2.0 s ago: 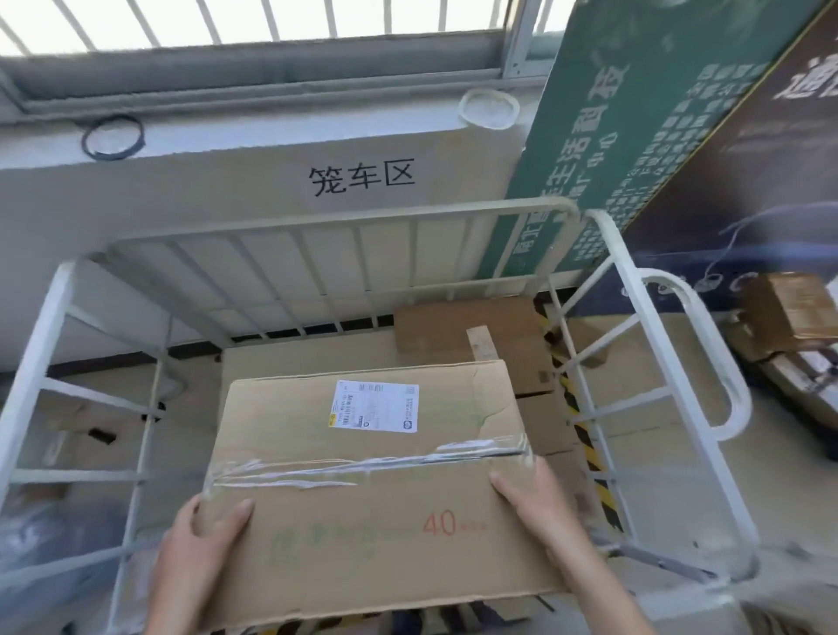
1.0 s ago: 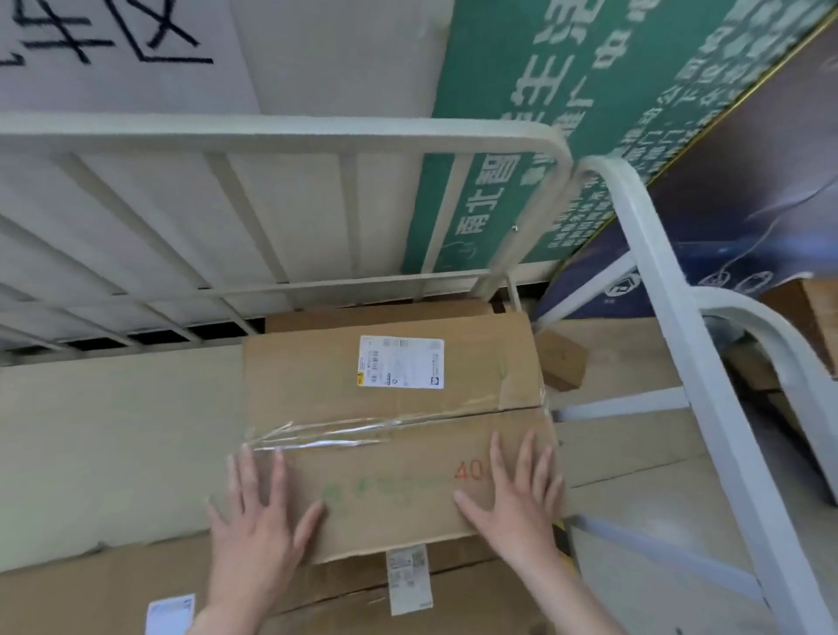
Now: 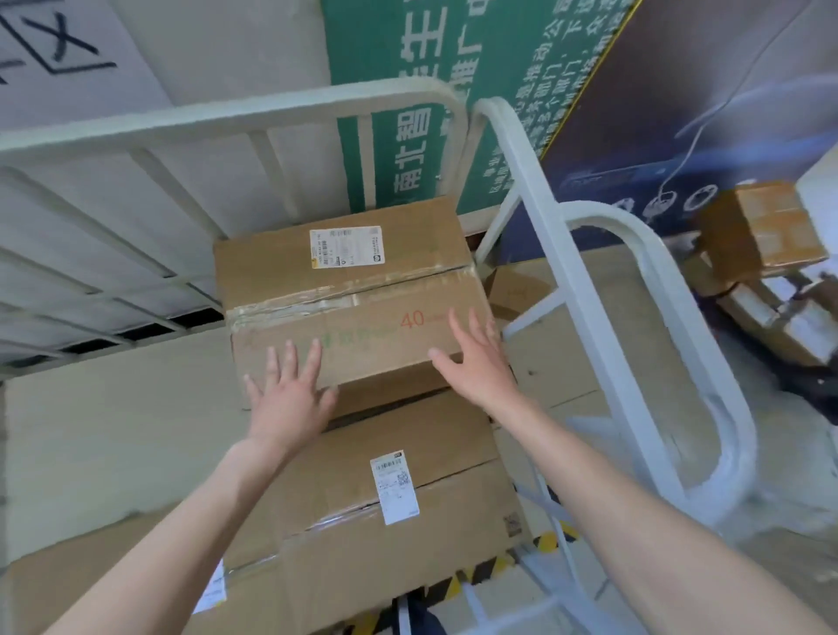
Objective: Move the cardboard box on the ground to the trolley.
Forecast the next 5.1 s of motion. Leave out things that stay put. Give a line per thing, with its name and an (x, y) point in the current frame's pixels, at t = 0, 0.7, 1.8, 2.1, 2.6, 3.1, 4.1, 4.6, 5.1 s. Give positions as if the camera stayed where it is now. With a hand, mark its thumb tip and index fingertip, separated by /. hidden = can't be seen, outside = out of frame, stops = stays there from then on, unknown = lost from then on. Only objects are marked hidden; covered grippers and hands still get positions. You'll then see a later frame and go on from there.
cardboard box with red 40: (351, 299) (360, 279) stops
left hand: (334, 382)/(313, 336) outside outside outside outside outside outside unknown

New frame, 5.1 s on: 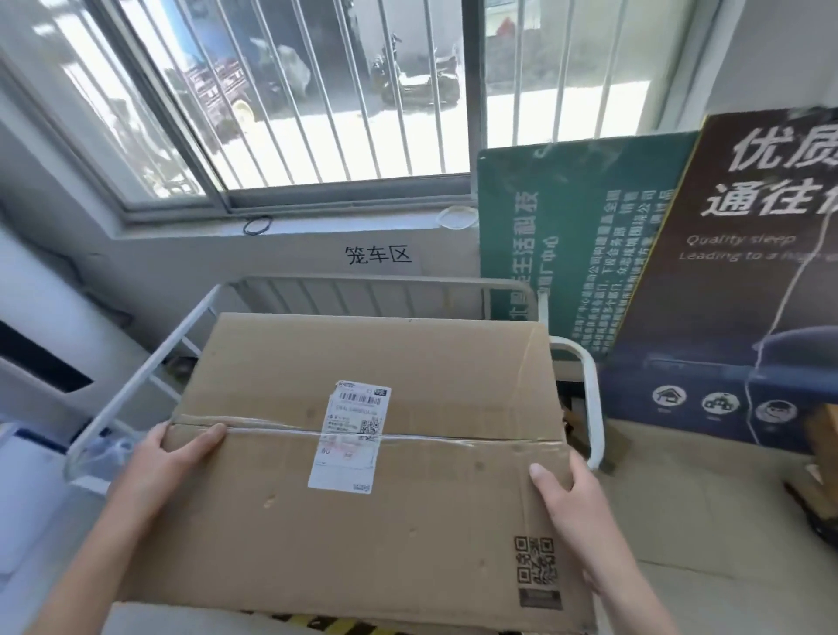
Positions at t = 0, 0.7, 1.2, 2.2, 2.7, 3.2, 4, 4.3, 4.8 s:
large smooth cardboard box with QR code: (367, 458) (378, 431) (414, 476) (428, 470) (426, 463) (409, 434) hidden hidden hidden
left hand: (219, 424)/(194, 426) (304, 402)/(293, 409) (360, 452)/(347, 457) (372, 464)/(353, 454) (385, 468)/(371, 446) (399, 447)/(396, 422) outside outside outside
right hand: (532, 464)/(542, 444) (478, 444)/(494, 444) (487, 499)/(510, 502) (458, 502)/(494, 478) (455, 498)/(487, 474) (444, 458)/(479, 439) outside unknown

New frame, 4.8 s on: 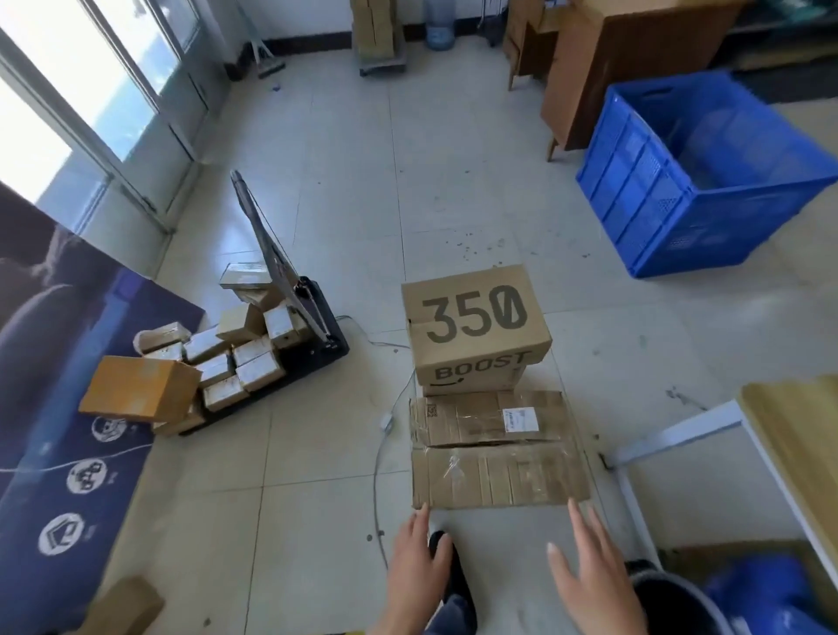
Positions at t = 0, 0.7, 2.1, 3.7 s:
worn heavily taped cardboard box: (495, 448) (488, 445) (478, 488) hidden
left hand: (444, 528)/(421, 495) (456, 466)/(442, 444) (416, 494)/(385, 460) unknown
right hand: (552, 547)/(577, 498) (543, 464)/(548, 444) (550, 481)/(577, 434) unknown

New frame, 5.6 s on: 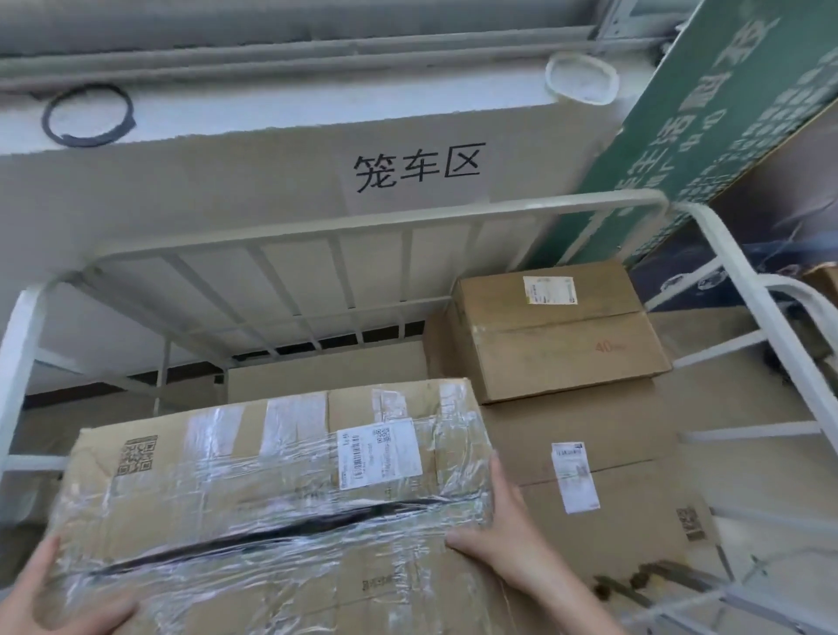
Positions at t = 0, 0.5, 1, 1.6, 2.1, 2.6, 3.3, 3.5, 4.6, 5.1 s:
large smooth cardboard box with QR code: (596, 478) (596, 478) (596, 478) (596, 478) (596, 478) (596, 478) (596, 478) (596, 478) (520, 535) (326, 586)
worn heavily taped cardboard box: (275, 524) (307, 453) (327, 391) (330, 424) (330, 421) (334, 386) (342, 384) stops
right hand: (443, 533)/(496, 447) (393, 441)/(428, 393) (402, 387)/(424, 354) (408, 415)/(428, 388) (401, 415)/(417, 391) (404, 384)/(420, 360) (544, 455)/(531, 433) (646, 439)/(649, 419) (602, 490)/(624, 464) (442, 529)/(461, 502)

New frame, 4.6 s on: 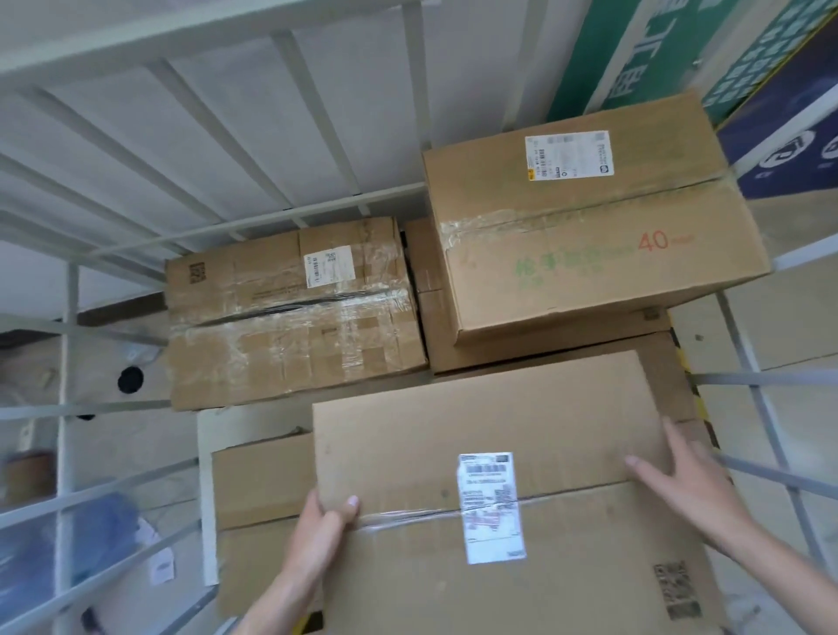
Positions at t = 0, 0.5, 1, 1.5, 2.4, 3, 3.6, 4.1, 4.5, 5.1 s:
large smooth cardboard box with QR code: (504, 504) (254, 554) (308, 503) (302, 500) (314, 456) stops
left hand: (358, 504)/(345, 494) (122, 563)/(121, 562) (188, 505)/(185, 499) (188, 502)/(175, 491) outside/(72, 575) unknown
right hand: (626, 456)/(667, 417) (385, 501)/(424, 462) (418, 440)/(436, 438) (413, 444)/(436, 424) outside unknown

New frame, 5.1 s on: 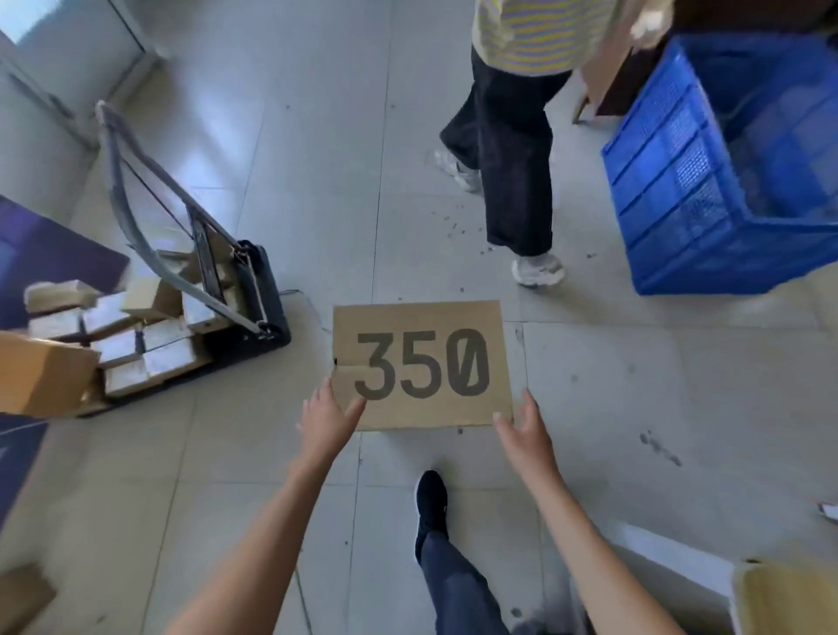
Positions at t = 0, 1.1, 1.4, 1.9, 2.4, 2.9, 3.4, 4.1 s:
350 BOOST shoe box: (420, 364) outside hidden hidden hidden hidden hidden hidden
left hand: (365, 398)/(341, 381) outside unknown
right hand: (496, 414)/(525, 388) outside/(53, 631) outside unknown

